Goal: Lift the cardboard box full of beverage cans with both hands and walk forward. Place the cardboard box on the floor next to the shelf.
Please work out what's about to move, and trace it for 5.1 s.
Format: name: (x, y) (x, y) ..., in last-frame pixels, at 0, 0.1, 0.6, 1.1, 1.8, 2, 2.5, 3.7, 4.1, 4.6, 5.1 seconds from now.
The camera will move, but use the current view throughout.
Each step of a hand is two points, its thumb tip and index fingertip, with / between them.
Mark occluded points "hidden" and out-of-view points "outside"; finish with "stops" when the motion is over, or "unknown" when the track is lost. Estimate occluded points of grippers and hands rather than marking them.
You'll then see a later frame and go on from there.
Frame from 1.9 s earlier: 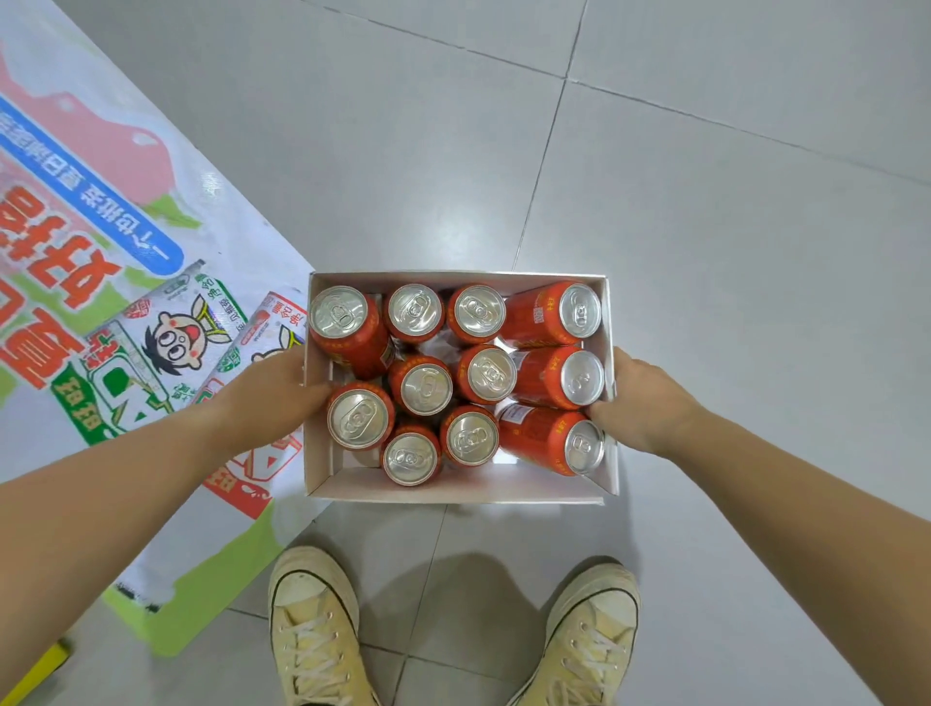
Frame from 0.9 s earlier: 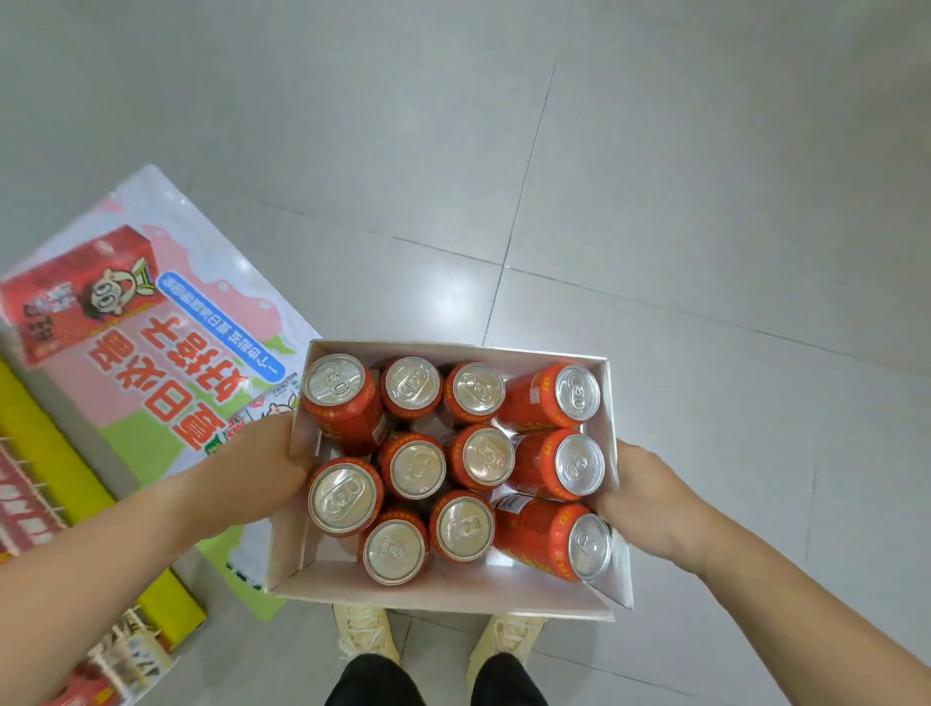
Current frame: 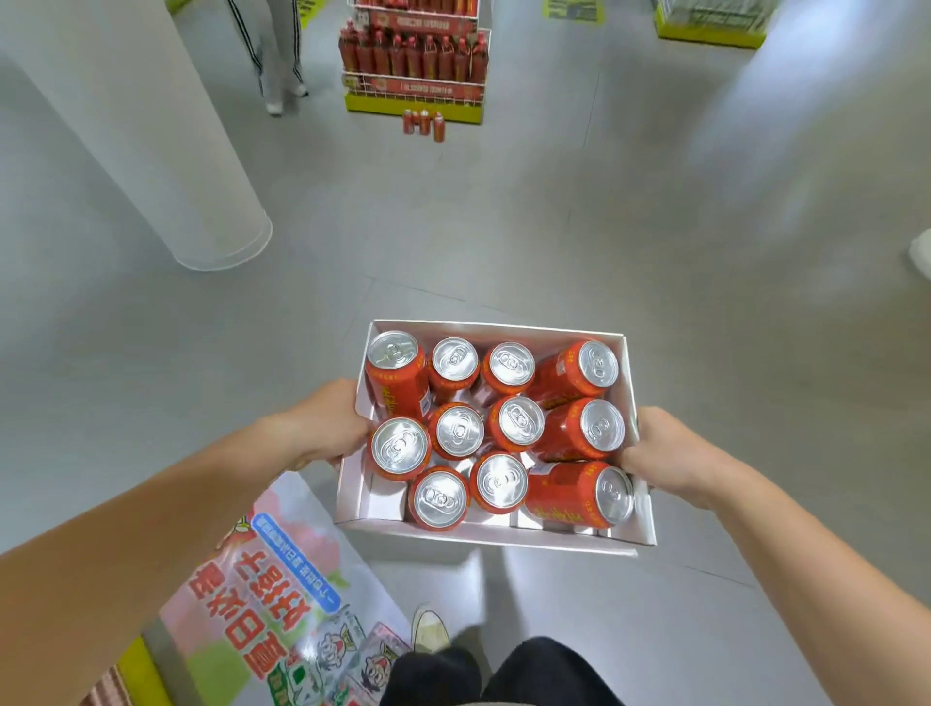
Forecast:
white cardboard box: (496, 435) (480, 395) (434, 204) (397, 81) (350, 5) outside outside (364, 70) (368, 103) (370, 113) (368, 106)
red beverage can: (400, 447) (389, 403) (368, 207) (346, 81) (310, 5) outside outside (343, 69) (348, 102) stops
red beverage can: (582, 429) (562, 392) (490, 205) (443, 84) (386, 8) outside outside (384, 72) (385, 105) stops
red beverage can: (399, 371) (387, 334) (362, 159) (340, 43) outside outside outside (345, 46) (349, 80) (351, 91) (350, 81)
red beverage can: (579, 493) (558, 448) (490, 239) (442, 104) (386, 21) outside outside (382, 80) (382, 112) stops
red beverage can: (457, 429) (442, 389) (406, 200) (376, 77) (334, 2) outside outside (356, 67) (359, 100) stops
red beverage can: (516, 422) (500, 384) (446, 198) (408, 77) (358, 2) outside outside (369, 67) (371, 100) (374, 110) (371, 101)
red beverage can: (438, 498) (424, 450) (397, 231) (369, 95) (329, 15) outside outside (352, 74) (355, 107) stops
red beverage can: (499, 482) (483, 436) (436, 222) (399, 91) (353, 12) outside outside (365, 75) (367, 108) stops
left hand: (393, 429)/(397, 425) (385, 391)/(390, 386) (355, 206)/(357, 208) (338, 90)/(342, 94) (304, 16)/(303, 20) outside outside (341, 69)/(340, 72) (343, 102)/(345, 104) (345, 110)/(347, 112) (347, 111)/(346, 105)
right hand: (600, 455)/(593, 452) (576, 414)/(570, 413) (505, 209)/(501, 210) (446, 68)/(444, 74) outside outside outside (388, 71)/(384, 67) (388, 103)/(386, 103) (388, 114)/(387, 115) (386, 112)/(391, 105)

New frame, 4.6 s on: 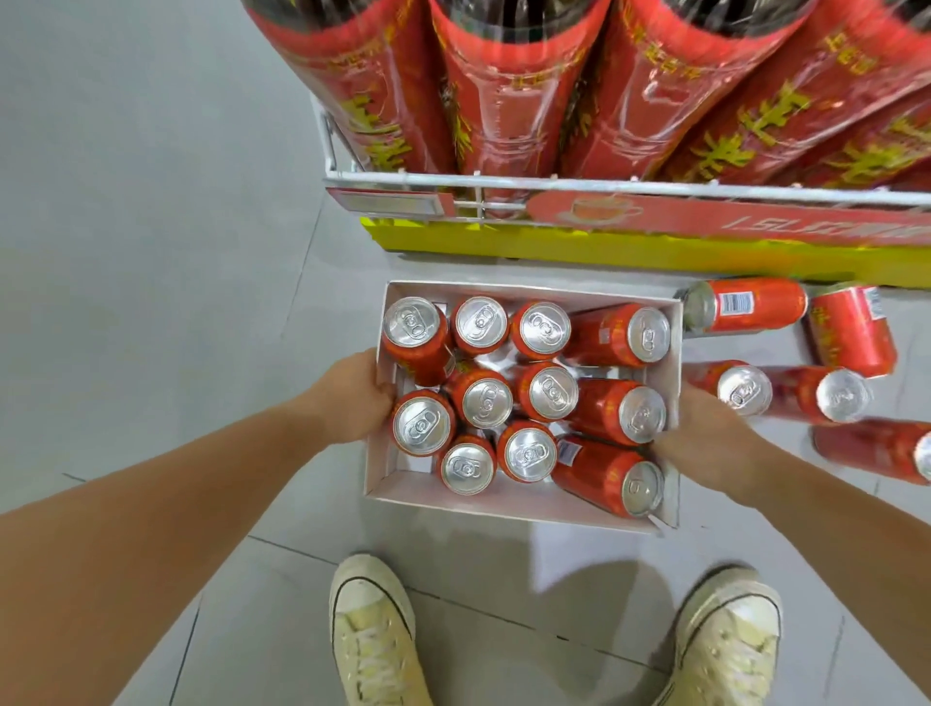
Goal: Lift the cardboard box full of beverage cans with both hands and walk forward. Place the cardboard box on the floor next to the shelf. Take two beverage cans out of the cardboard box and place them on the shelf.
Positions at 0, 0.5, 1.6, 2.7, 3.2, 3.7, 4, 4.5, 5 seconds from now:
red beverage can: (423, 424) (424, 424) (510, 438) hidden hidden hidden hidden hidden hidden
red beverage can: (617, 410) (619, 411) (787, 416) hidden hidden hidden hidden hidden hidden
left hand: (388, 385)/(402, 383) (411, 492)/(395, 402) (529, 495)/(515, 392) unknown
right hand: (637, 430)/(623, 406) (638, 450)/(665, 378) (782, 401)/(805, 328) unknown

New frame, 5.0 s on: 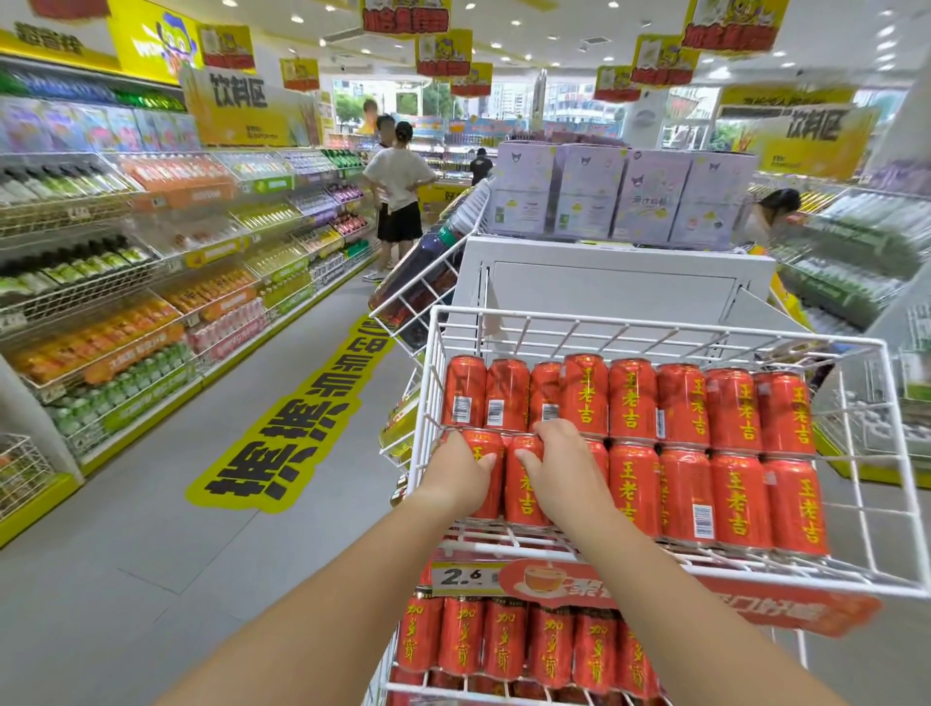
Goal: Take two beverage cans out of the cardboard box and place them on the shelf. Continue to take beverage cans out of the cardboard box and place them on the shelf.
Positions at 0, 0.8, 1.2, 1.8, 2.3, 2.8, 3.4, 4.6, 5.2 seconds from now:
left hand: (492, 454)/(474, 443) (503, 581)/(478, 500) outside/(369, 675) outside outside outside outside outside (380, 677)/(410, 692)
right hand: (521, 446)/(536, 423) (543, 543)/(554, 475) outside/(521, 627) outside outside outside outside outside (478, 679)/(497, 658)

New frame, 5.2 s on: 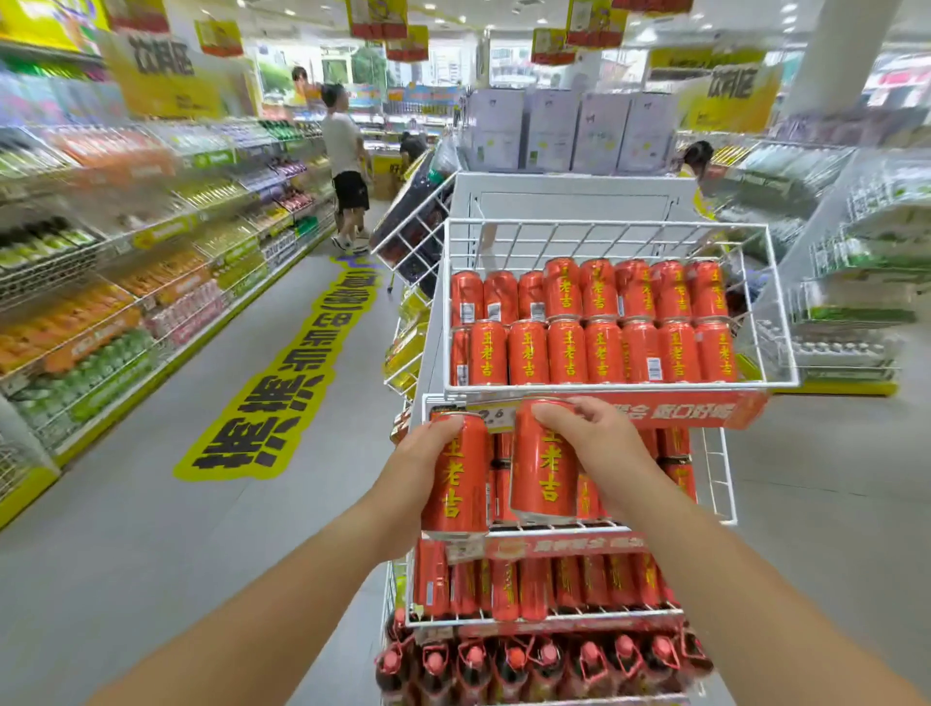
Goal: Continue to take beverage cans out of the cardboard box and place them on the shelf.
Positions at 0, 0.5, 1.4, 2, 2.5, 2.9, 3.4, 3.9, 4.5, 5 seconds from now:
red beverage can: (455, 475) (496, 300) (483, 286) stops
red beverage can: (544, 459) (569, 300) (521, 291) stops
left hand: (467, 420)/(484, 435) (511, 258)/(511, 270) (499, 248)/(485, 265) (492, 266)/(475, 274) (498, 297)/(465, 280) (515, 317)/(491, 272) (495, 444)/(466, 398) (474, 607)/(445, 547) outside outside
right hand: (528, 409)/(533, 416) (557, 264)/(556, 272) (513, 254)/(530, 261) (521, 261)/(527, 264) (529, 286)/(522, 263) (532, 320)/(528, 296) (548, 382)/(549, 352) (537, 573)/(535, 529) outside outside

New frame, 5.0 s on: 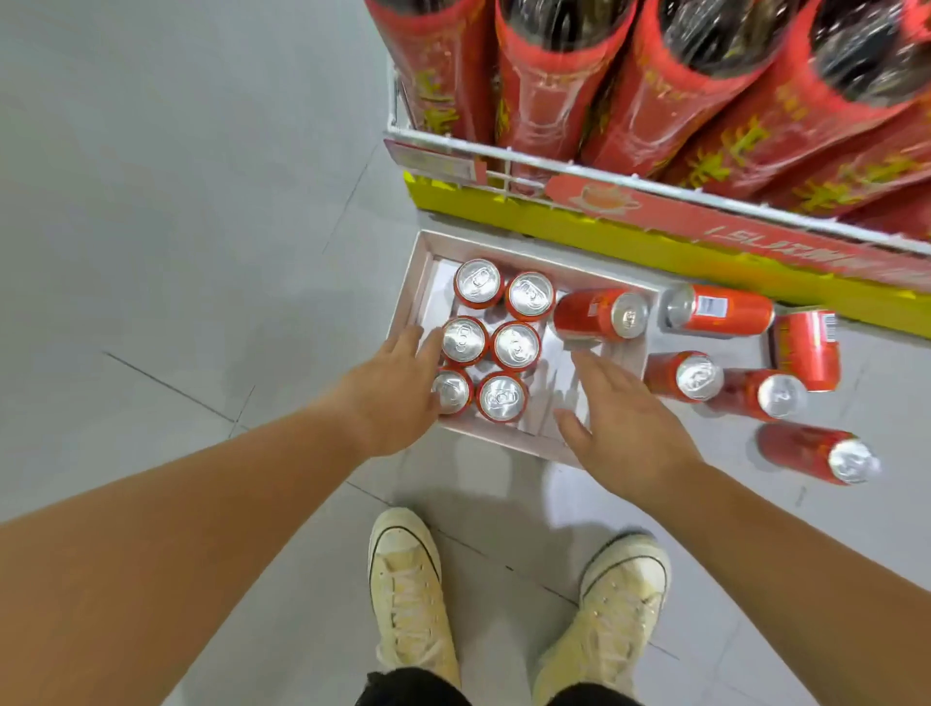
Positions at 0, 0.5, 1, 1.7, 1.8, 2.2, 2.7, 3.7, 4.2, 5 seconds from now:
red beverage can: (463, 341) (463, 341) (471, 322) (487, 273) (504, 225) hidden hidden hidden hidden hidden
red beverage can: (515, 346) (515, 346) (540, 341) (631, 316) (678, 308) hidden hidden hidden hidden hidden
left hand: (438, 389)/(436, 323) (440, 360)/(462, 315) (476, 359)/(462, 318) (479, 239)/(496, 270) (470, 207)/(515, 251) unknown
right hand: (562, 404)/(576, 348) (509, 372)/(517, 328) (530, 362)/(551, 336) (637, 254)/(597, 272) (689, 233)/(628, 255) unknown

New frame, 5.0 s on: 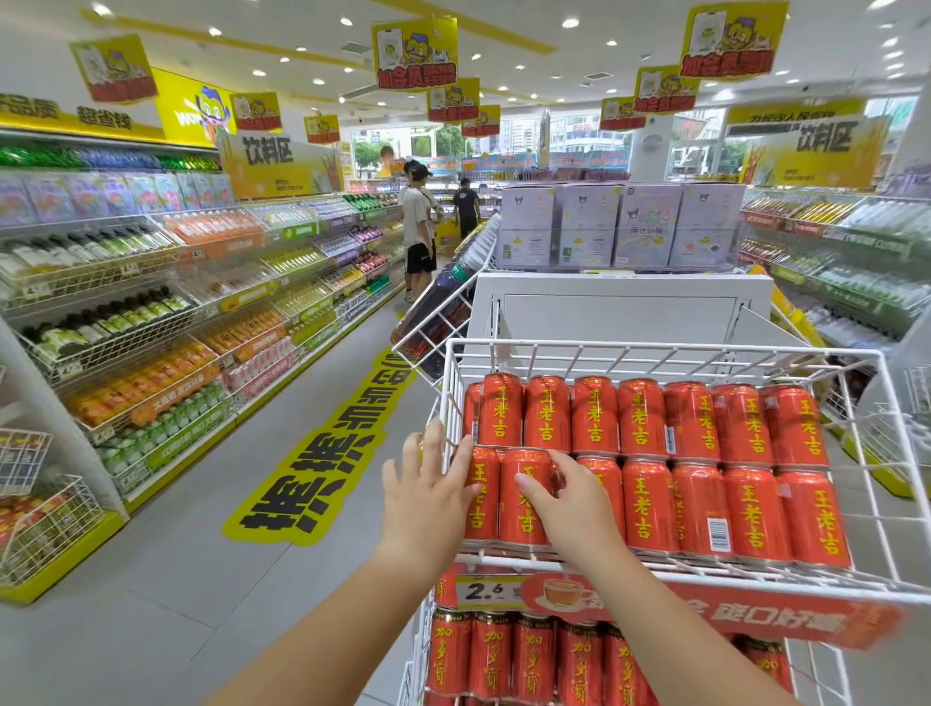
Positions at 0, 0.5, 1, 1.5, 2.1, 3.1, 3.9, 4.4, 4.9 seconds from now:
left hand: (471, 502)/(458, 454) (465, 519)/(454, 455) (416, 688)/(407, 587) outside outside outside outside outside outside
right hand: (519, 470)/(548, 444) (521, 492)/(555, 444) (476, 656)/(522, 579) outside outside outside outside outside outside

